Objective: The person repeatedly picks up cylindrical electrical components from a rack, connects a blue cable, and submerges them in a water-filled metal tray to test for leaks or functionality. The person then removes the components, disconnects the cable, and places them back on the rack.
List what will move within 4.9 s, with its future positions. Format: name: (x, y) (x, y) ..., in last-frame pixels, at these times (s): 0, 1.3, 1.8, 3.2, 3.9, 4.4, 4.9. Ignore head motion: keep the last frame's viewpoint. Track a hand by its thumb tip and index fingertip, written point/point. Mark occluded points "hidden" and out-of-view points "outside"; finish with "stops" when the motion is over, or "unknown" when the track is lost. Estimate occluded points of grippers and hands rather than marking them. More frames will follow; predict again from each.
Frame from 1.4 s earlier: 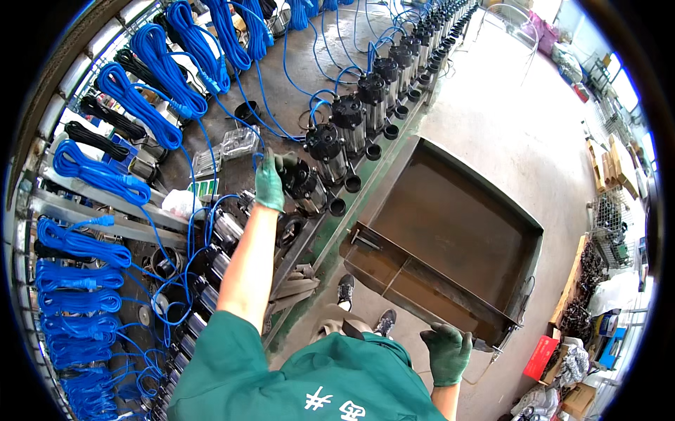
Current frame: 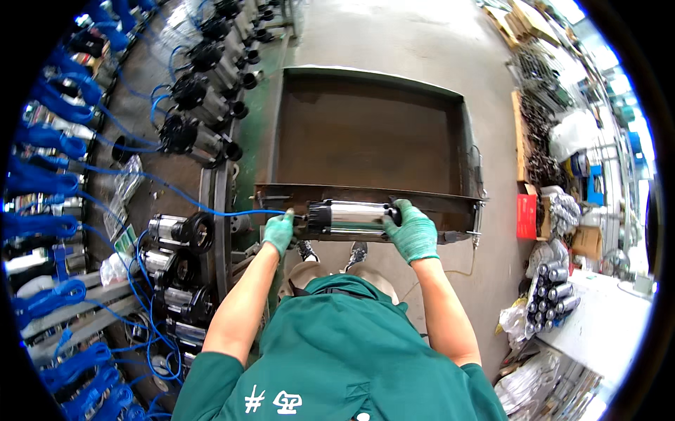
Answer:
steel and black cylindrical pump with blue cable: (353, 218) (328, 208) (329, 208) (336, 211) (340, 213) (346, 214) (345, 211)
T-handle metal valve tube: hidden (416, 226) (405, 219) (407, 222) (400, 221) (411, 223) (409, 222)
left hand: (290, 209)/(298, 223) (305, 225)/(280, 208) (306, 225)/(287, 208) (314, 227)/(292, 210) (318, 229)/(295, 212) (326, 229)/(296, 209) (326, 229)/(296, 209)
right hand: (386, 219)/(397, 205) (410, 231)/(411, 224) (398, 219)/(396, 214) (405, 214)/(402, 228) (401, 203)/(396, 226) (411, 217)/(405, 225) (416, 229)/(411, 213)

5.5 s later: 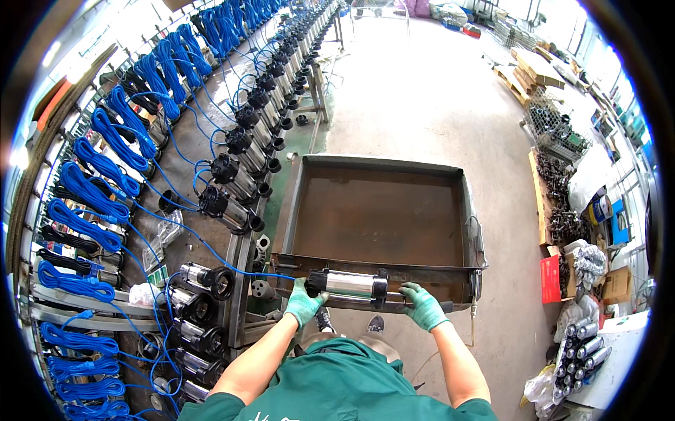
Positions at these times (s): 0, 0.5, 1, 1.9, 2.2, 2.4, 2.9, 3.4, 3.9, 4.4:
metal air nozzle with yellow hose: (475, 296) (475, 296) (474, 292) (426, 317) (418, 318) (418, 318) (418, 317) (466, 303) (481, 285) (472, 291)
left hand: (328, 295)/(310, 280) (323, 291)/(306, 278) (320, 291)/(303, 278) (320, 289)/(305, 279) (320, 289)/(304, 280) (322, 289)/(304, 281) (324, 289)/(304, 281) (322, 289)/(305, 280) (327, 288)/(311, 277) (270, 257)/(272, 260)
right hand: (405, 302)/(402, 288) (400, 295)/(398, 290) (463, 295)/(470, 291) (422, 292)/(419, 293) (419, 292)/(415, 291) (418, 291)/(414, 291) (417, 291)/(414, 293) (463, 285)/(466, 282) (478, 273)/(486, 271) (373, 267)/(378, 266)

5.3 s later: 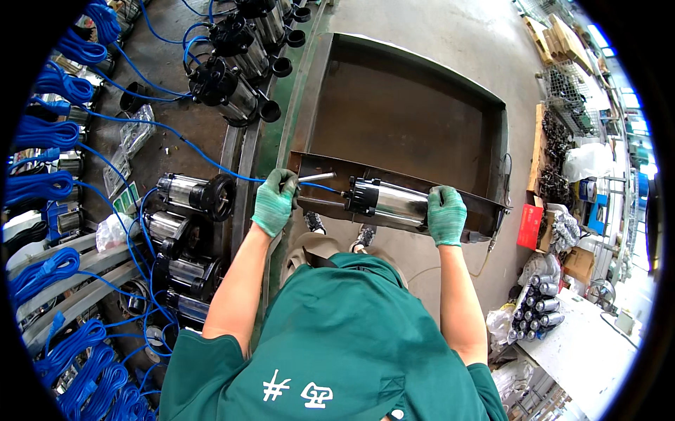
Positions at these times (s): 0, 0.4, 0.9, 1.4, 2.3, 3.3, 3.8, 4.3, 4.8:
T-handle metal valve tube: (313, 178) (325, 190) stops
left hand: (296, 179)/(297, 178) (308, 184)/(312, 185) (315, 186)/(319, 180) (316, 196)/(325, 179) (318, 198)/(323, 180) (309, 191)/(307, 183) (315, 193)/(316, 182) (314, 196)/(304, 186) (316, 193)/(314, 194)

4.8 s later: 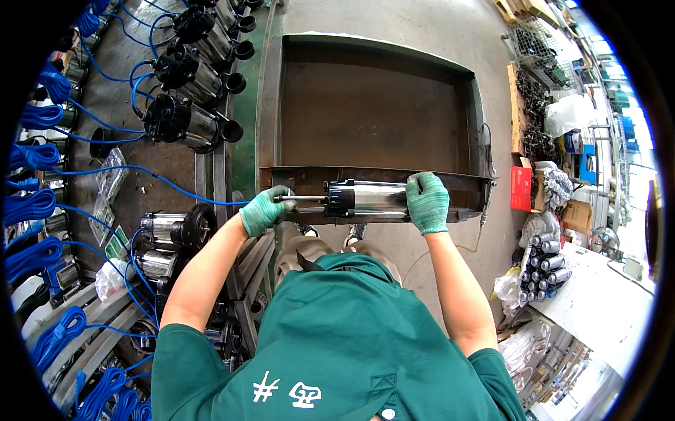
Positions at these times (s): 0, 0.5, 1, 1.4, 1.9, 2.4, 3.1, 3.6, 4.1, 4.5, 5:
steel and black cylindrical pump with blue cable: (373, 199) (372, 198) (374, 199) (381, 199) (388, 202) (388, 202) (373, 201) (372, 201) (371, 201) (371, 201) (382, 199)
metal air nozzle with yellow hose: (487, 203) (487, 203) (487, 203) (487, 203) (481, 203) (371, 233) (268, 224) (267, 225) (267, 225) (254, 216) (455, 214)
left hand: (295, 204)/(293, 205) (292, 204)/(294, 197) (288, 198)/(298, 189) (280, 204)/(286, 171) (316, 237)/(306, 204) (349, 181)/(354, 180) (262, 185)/(269, 195) (268, 186)/(274, 198) (268, 188)/(274, 198) (239, 178)/(250, 184) (422, 203)/(423, 189)
right hand: (413, 178)/(414, 182) (412, 178)/(413, 182) (410, 179)/(413, 182) (421, 178)/(422, 173) (478, 201)/(474, 201) (369, 249)/(367, 229) (406, 183)/(405, 178) (408, 183)/(405, 178) (409, 183)/(406, 176) (406, 193)/(405, 178) (453, 240)/(455, 228)

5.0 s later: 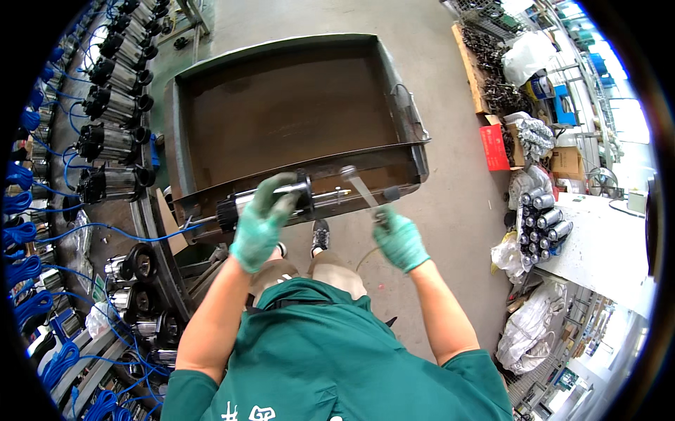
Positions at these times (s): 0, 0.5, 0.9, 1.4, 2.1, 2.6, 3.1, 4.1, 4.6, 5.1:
steel and black cylindrical pump with blue cable: (264, 203) (264, 203) (263, 208) (279, 174) (277, 125) (269, 127) (277, 127) stops
metal air nozzle with yellow hose: (368, 197) (428, 172) (421, 169) stops
left hand: (289, 198)/(294, 181) (188, 257)/(182, 248) (178, 240)/(173, 230) (159, 242)/(154, 243) (210, 172)/(210, 169) (210, 174)/(208, 174) (207, 174)/(206, 175) (201, 174)/(198, 178) stops
right hand: (378, 226)/(377, 212) (422, 189)/(425, 185) (304, 201)/(302, 182) (345, 147)/(340, 141) (309, 113)/(311, 100) (301, 115)/(304, 105) (377, 120)/(383, 123) stops

